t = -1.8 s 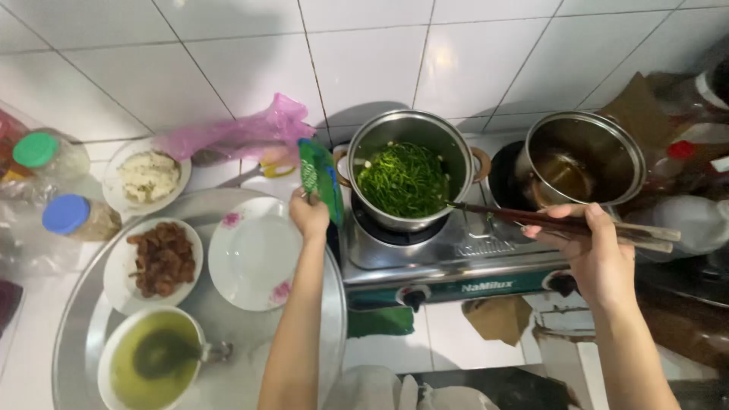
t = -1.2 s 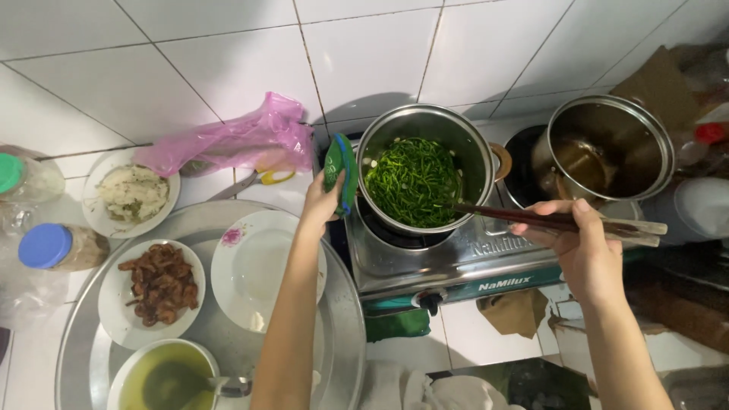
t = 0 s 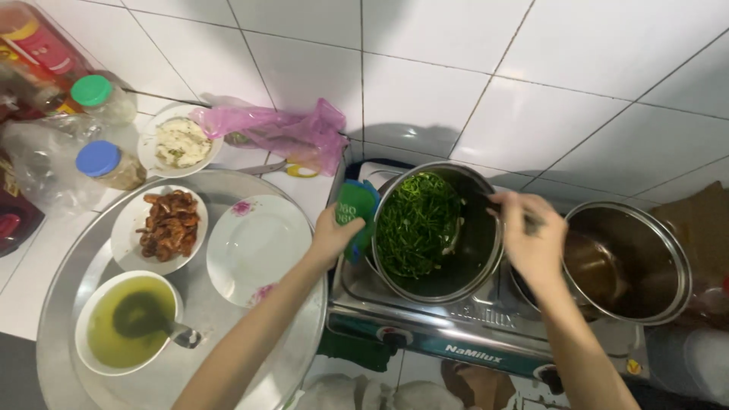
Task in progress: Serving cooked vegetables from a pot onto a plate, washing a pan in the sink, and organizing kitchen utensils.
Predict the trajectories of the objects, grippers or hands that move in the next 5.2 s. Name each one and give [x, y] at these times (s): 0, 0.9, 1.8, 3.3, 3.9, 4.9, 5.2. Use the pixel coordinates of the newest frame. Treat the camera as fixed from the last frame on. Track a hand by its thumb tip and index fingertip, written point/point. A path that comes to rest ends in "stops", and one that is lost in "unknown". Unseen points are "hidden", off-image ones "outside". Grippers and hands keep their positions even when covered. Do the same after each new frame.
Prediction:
steel pot with brown handles: [436, 231] [254, 205] [131, 171] [146, 144] [106, 137] [130, 158] [120, 164]
green cloth with blue trim: [357, 213] [221, 212] [144, 201] [129, 191] [111, 168] [137, 171] [132, 171]
pair of long dark chopsticks: [518, 214] [307, 168] [251, 167] [196, 174] [241, 128] [217, 172] [245, 164]
cooked green vegetables: [418, 225] [237, 212] [120, 170] [63, 152] [26, 167] [71, 205] [53, 208]
left hand: [362, 223]/[363, 210] [227, 214]/[225, 203] [154, 207]/[148, 193] [137, 196]/[135, 192] [124, 176]/[116, 170] [146, 177]/[144, 173] [144, 179]/[140, 176]
right hand: [510, 194]/[497, 196] [306, 149]/[300, 161] [220, 161]/[223, 181] [198, 160]/[181, 149] [244, 128]/[225, 122] [196, 179]/[191, 182] [231, 163]/[223, 170]

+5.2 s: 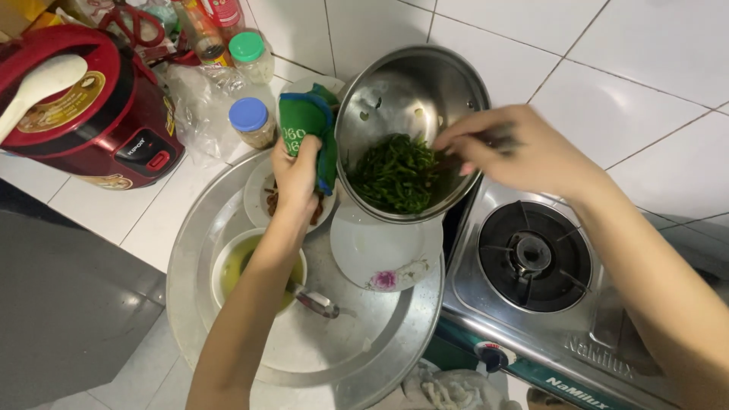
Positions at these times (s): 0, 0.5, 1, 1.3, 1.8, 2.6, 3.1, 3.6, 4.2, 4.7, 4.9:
steel pot with brown handles: [412, 133] [404, 131] [404, 138] [409, 133] [396, 126] [353, 116] [353, 124] [359, 128] [362, 130] [366, 141] [371, 147]
green cloth with blue trim: [308, 130] [309, 127] [322, 124] [328, 125] [311, 117] [273, 117] [269, 119] [270, 124] [270, 128] [276, 133] [280, 137]
pair of long dark chopsticks: [473, 150] [430, 181] [451, 177] [438, 187] [440, 185] [441, 126] [445, 231] [454, 232] [440, 260] [484, 249] [483, 194]
cooked green vegetables: [395, 173] [380, 170] [380, 178] [384, 170] [370, 162] [371, 145] [355, 177] [361, 182] [367, 184] [364, 193] [368, 198]
left hand: [315, 140]/[314, 136] [315, 133]/[314, 128] [325, 126]/[325, 122] [332, 128]/[330, 118] [316, 118]/[315, 113] [279, 116]/[274, 110] [275, 121]/[273, 118] [275, 126]/[274, 122] [277, 129]/[275, 127] [282, 137]/[279, 133] [285, 142]/[286, 137]
right hand: [459, 147]/[440, 152] [434, 171]/[416, 160] [458, 171]/[439, 162] [441, 173]/[433, 158] [462, 177]/[452, 166] [518, 137]/[505, 125] [473, 220]/[462, 210] [463, 221]/[458, 226] [448, 244]/[442, 257] [513, 226]/[501, 242] [529, 181]/[508, 183]

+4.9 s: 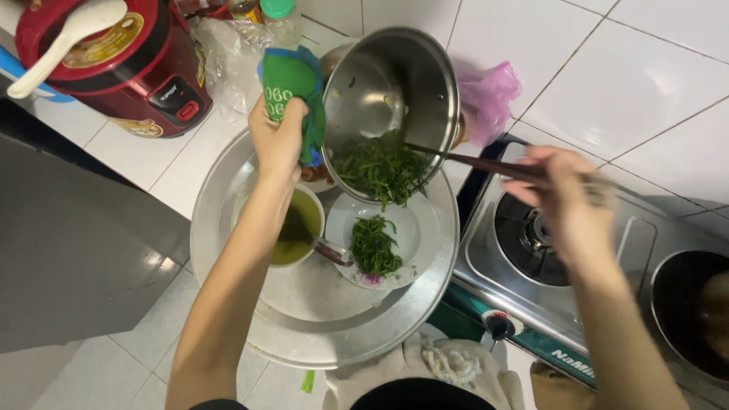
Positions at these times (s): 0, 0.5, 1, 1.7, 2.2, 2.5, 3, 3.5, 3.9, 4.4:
steel pot with brown handles: [390, 114] [389, 126] [391, 137] [376, 101] [372, 97] [378, 105] [379, 111] [371, 125] [367, 115] [370, 111]
green cloth with blue trim: [294, 97] [301, 104] [307, 110] [281, 82] [275, 71] [280, 75] [283, 81] [281, 86] [279, 80] [278, 73]
pair of long dark chopsticks: [507, 169] [438, 189] [432, 183] [504, 127] [517, 185] [453, 229] [457, 160] [442, 171] [481, 204] [477, 187]
cooked green vegetables: [383, 169] [379, 170] [373, 184] [405, 123] [416, 189] [393, 227] [394, 236] stops
left hand: [299, 103]/[300, 97] [306, 109]/[306, 102] [309, 111]/[309, 106] [287, 86]/[285, 83] [281, 76]/[280, 73] [285, 82]/[286, 79] [285, 87]/[286, 81] [285, 91]/[287, 81] [284, 86]/[285, 76] [283, 81]/[282, 73]
right hand: [558, 157]/[534, 158] [440, 180]/[429, 164] [454, 171]/[444, 164] [564, 132]/[549, 113] [572, 177]/[554, 161] [461, 222]/[450, 209] [474, 152]/[459, 142] [458, 156]/[441, 148] [504, 188]/[485, 179] [509, 182]/[491, 168]

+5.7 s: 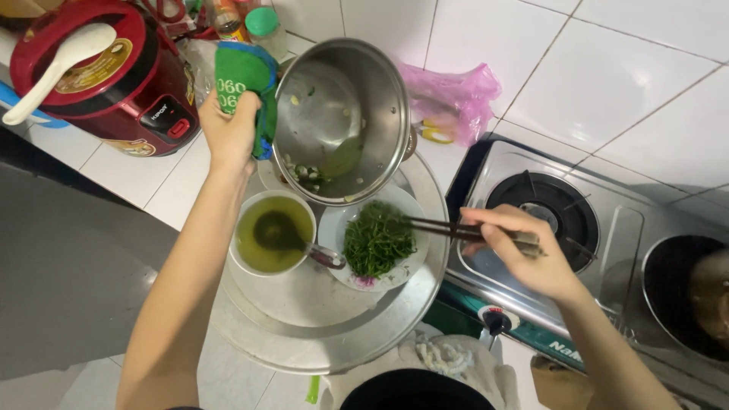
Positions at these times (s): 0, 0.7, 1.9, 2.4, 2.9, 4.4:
steel pot with brown handles: [341, 122] [355, 154] [375, 157] [418, 162] [479, 185] [402, 163]
green cloth with blue trim: [246, 91] [260, 139] [278, 145] [321, 141] [384, 138] [268, 169]
pair of long dark chopsticks: [469, 232] [482, 280] [394, 300] [383, 332] stops
brown pot-holder rag: [556, 382] [556, 382] [556, 382] [577, 362] [536, 359] [535, 202]
left hand: [254, 96]/[252, 90] [267, 141]/[264, 135] [286, 151]/[283, 147] [323, 153]/[324, 146] [385, 151]/[387, 143] [276, 195]/[272, 171]
right hand: [486, 230]/[466, 217] [509, 279]/[489, 264] [415, 353]/[397, 309] [560, 381]/[566, 361] [523, 373]/[543, 356] [528, 208]/[516, 188]

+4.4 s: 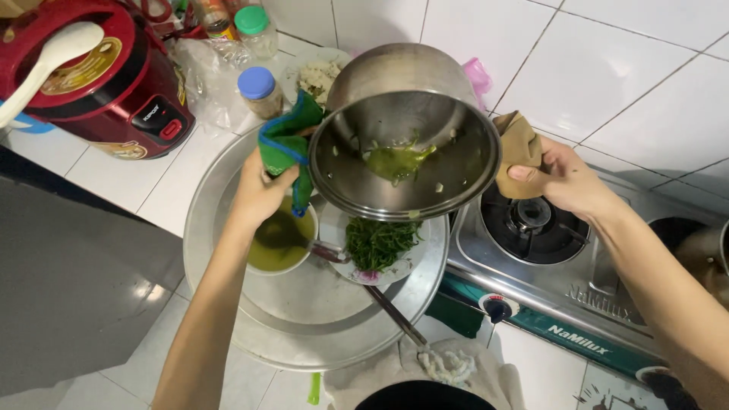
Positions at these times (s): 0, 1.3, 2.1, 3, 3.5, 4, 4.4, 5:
steel pot with brown handles: [404, 137] [380, 166] [344, 183] [382, 140] [370, 163] [347, 151] [340, 152] [337, 167]
green cloth with blue trim: [289, 146] [292, 210] [237, 238] [281, 239] [275, 251] [254, 246] [237, 239] [248, 239]
brown pot-holder rag: [516, 154] [470, 192] [448, 184] [512, 134] [494, 136] [465, 111] [521, 131] [527, 399]
left hand: [296, 169]/[292, 148] [281, 244]/[285, 203] [232, 273]/[231, 248] [293, 259]/[271, 226] [283, 258]/[270, 218] [260, 248]/[258, 228] [243, 236]/[242, 221] [253, 237]/[253, 218]
right hand: [513, 171]/[503, 155] [478, 197]/[472, 179] [462, 181]/[454, 168] [517, 132]/[499, 104] [496, 130]/[485, 114] [483, 108]/[469, 87] [522, 141]/[534, 117] [476, 361]/[513, 345]

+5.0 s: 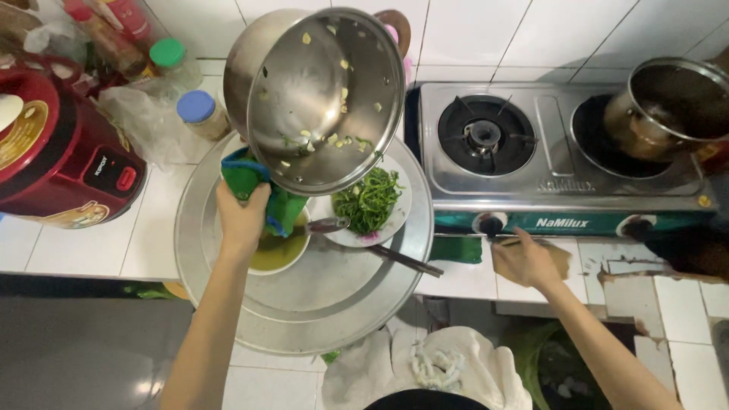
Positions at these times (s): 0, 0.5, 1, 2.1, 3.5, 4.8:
steel pot with brown handles: [317, 100] [310, 104] [309, 100] [282, 62] [273, 88] [284, 91]
green cloth with blue trim: [262, 190] [258, 195] [255, 191] [228, 148] [228, 169] [234, 165]
pair of long dark chopsticks: [404, 261] [417, 252] [378, 230] [405, 149] [388, 191] [343, 97]
brown pot-holder rag: [544, 260] [518, 246] stops
left hand: [265, 186]/[259, 171] [261, 189]/[253, 176] [257, 184]/[252, 167] [228, 142]/[225, 130] [227, 162]/[225, 152] [235, 161]/[230, 145]
right hand: [494, 250]/[521, 226] [438, 258]/[445, 254] [384, 226]/[392, 218] [409, 157]/[402, 160] [406, 182]/[395, 176] [343, 91]/[330, 90]

